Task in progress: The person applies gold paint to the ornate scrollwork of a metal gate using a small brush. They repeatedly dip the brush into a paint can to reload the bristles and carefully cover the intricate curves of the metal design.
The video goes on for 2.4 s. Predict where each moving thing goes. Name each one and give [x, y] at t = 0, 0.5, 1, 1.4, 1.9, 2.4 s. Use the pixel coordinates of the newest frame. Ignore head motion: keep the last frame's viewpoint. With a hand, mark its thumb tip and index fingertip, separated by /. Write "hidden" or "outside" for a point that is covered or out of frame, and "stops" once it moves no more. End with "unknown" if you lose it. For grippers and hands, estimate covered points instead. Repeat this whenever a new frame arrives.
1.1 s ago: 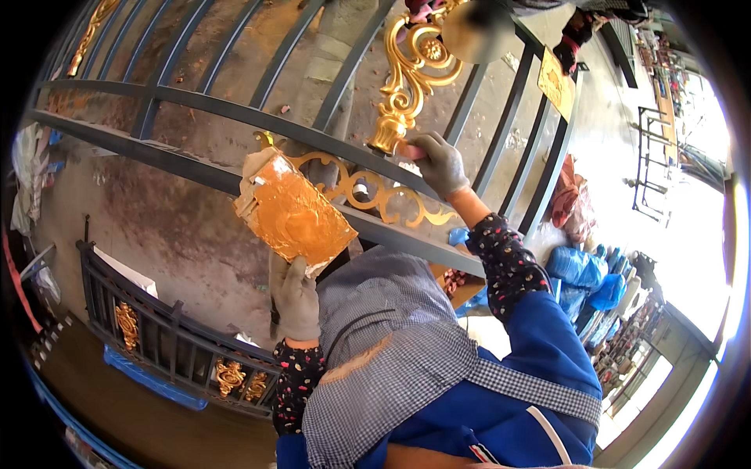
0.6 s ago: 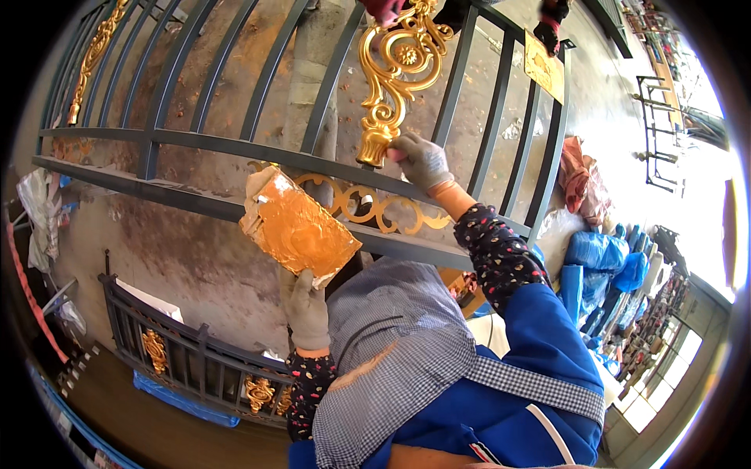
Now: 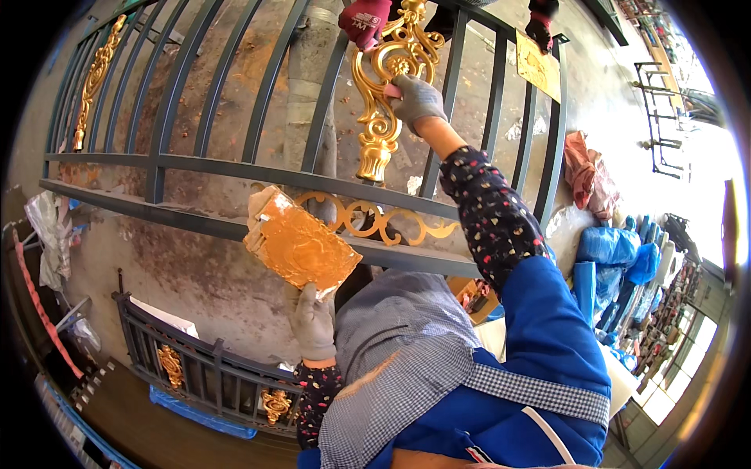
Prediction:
cardboard palette covered in gold paint: [300, 244] [298, 247] [294, 251] [294, 250] [275, 348] [273, 379]
small pink paint sponge: [393, 90] [375, 80] [386, 77] [411, 109] [418, 202] [404, 293]
left hand: [310, 288]/[305, 266] [309, 288]/[300, 266] [305, 291]/[297, 268] [307, 292]/[301, 273] [300, 372]/[284, 354] [296, 398]/[284, 386]
right hand: [392, 94]/[397, 87] [379, 81]/[375, 74] [395, 77]/[386, 73] [411, 112]/[415, 107] [420, 210]/[420, 189] [406, 301]/[404, 283]

